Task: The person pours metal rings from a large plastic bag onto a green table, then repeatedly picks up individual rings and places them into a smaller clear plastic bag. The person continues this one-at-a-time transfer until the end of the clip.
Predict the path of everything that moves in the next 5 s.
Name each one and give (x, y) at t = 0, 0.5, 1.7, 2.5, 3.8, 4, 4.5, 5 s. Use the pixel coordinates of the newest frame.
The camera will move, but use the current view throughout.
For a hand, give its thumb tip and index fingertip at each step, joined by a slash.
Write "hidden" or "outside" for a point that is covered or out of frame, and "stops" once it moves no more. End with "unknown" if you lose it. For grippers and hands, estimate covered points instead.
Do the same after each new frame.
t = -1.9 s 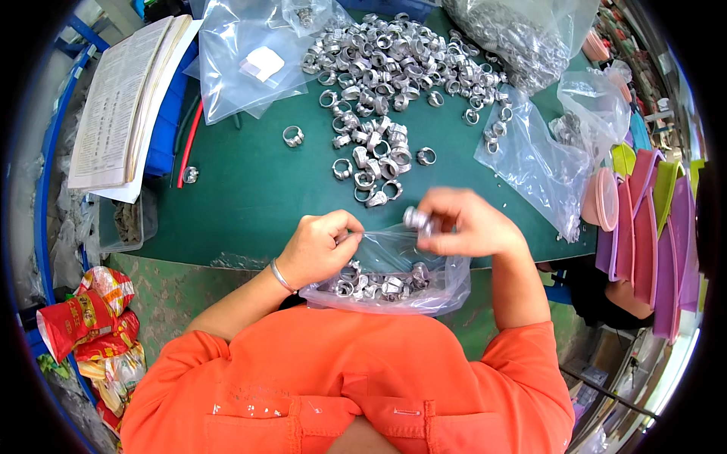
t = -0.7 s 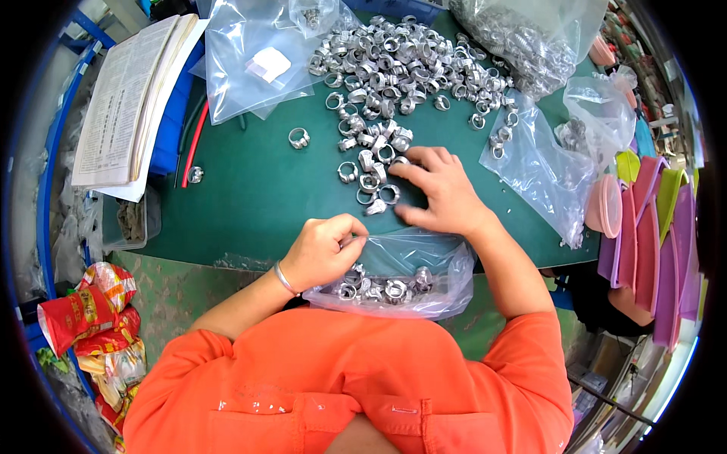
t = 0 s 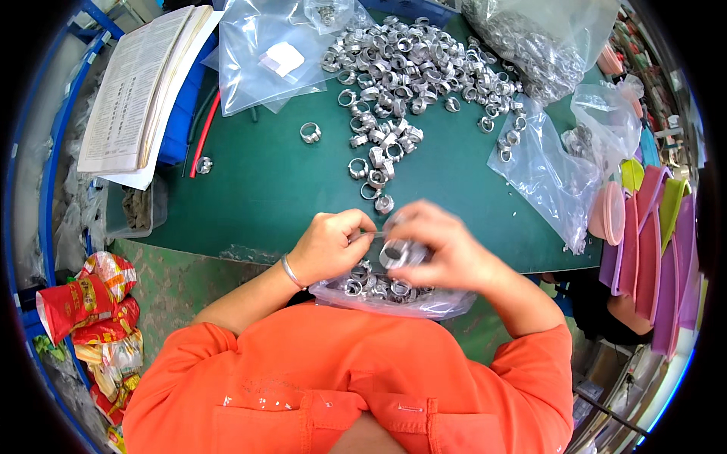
small clear plastic bag of rings: (394, 291) (397, 278) (397, 275) (403, 274) (399, 275) (397, 287) (400, 278) (399, 275)
handful of metal rings: (379, 199) (397, 203) hidden hidden hidden hidden hidden hidden
handful of metal rings: (381, 153) (381, 153) (381, 153) (381, 153) (408, 185) (391, 280) hidden hidden
handful of metal rings: hidden hidden hidden (359, 117) (359, 117) (359, 117) (353, 103) (411, 165)
right hand: (400, 257)/(395, 228) (392, 211)/(387, 185) (404, 202)/(409, 186) (413, 152)/(410, 126) (386, 199)/(387, 180) (376, 237)/(375, 219) (353, 131)/(353, 102) (396, 177)/(395, 161)

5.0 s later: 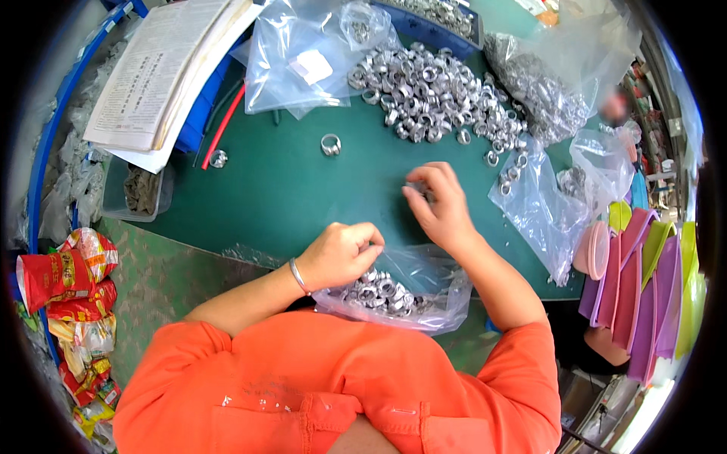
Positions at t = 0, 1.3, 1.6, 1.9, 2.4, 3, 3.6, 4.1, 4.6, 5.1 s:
handful of metal rings: hidden (476, 190) (473, 191) (439, 193) (445, 224) (429, 248) hidden hidden hidden hidden
handful of metal rings: hidden hidden hidden hidden hidden (421, 206) (438, 189) (429, 177) (393, 283) hidden
right hand: (402, 198)/(404, 183) (413, 237)/(418, 198) (464, 202)/(463, 185) (447, 210)/(445, 195) (436, 239)/(430, 221) (415, 267)/(422, 250) (428, 203)/(435, 181) (418, 184)/(425, 162) (407, 272)/(403, 251) (368, 198)/(373, 165)

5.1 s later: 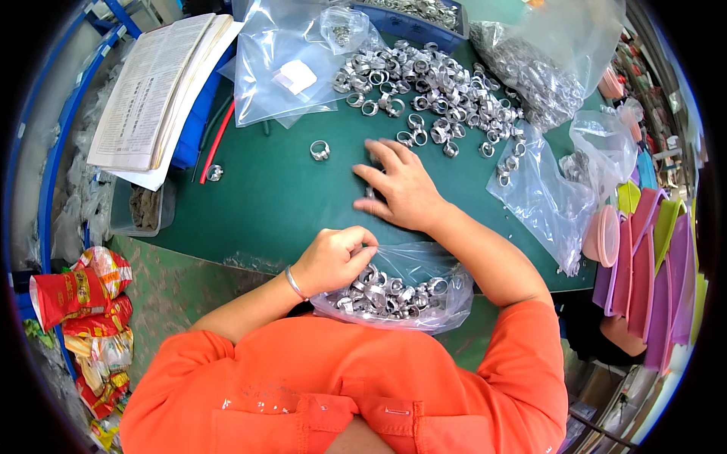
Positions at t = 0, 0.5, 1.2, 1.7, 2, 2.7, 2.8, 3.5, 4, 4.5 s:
silver metal ring: (319, 150) (319, 150) (319, 150) (319, 150) (319, 150) (319, 150) (319, 150) (416, 140) (423, 148) (395, 163)
silver metal ring: hidden (403, 140) (404, 141) (401, 136) (405, 139) (339, 212) (278, 194) (218, 184) stops
handful of metal rings: hidden hidden hidden hidden hidden hidden hidden (492, 119) (492, 119) (436, 141)
left hand: (373, 250)/(371, 246) (374, 251)/(372, 247) (373, 250)/(370, 247) (373, 248)/(369, 246) (373, 248)/(370, 245) (383, 246)/(383, 241) (385, 247)/(386, 244) (378, 252)/(376, 250) (371, 253)/(369, 250) (365, 251)/(364, 248)
right hand: (364, 200)/(367, 167) (406, 150)/(412, 136) (404, 150)/(411, 139) (404, 143)/(411, 134) (406, 146)/(412, 135) (348, 209)/(338, 198) (291, 190)/(288, 182) (411, 148)/(415, 131) (503, 102)/(506, 101) (431, 143)/(441, 122)

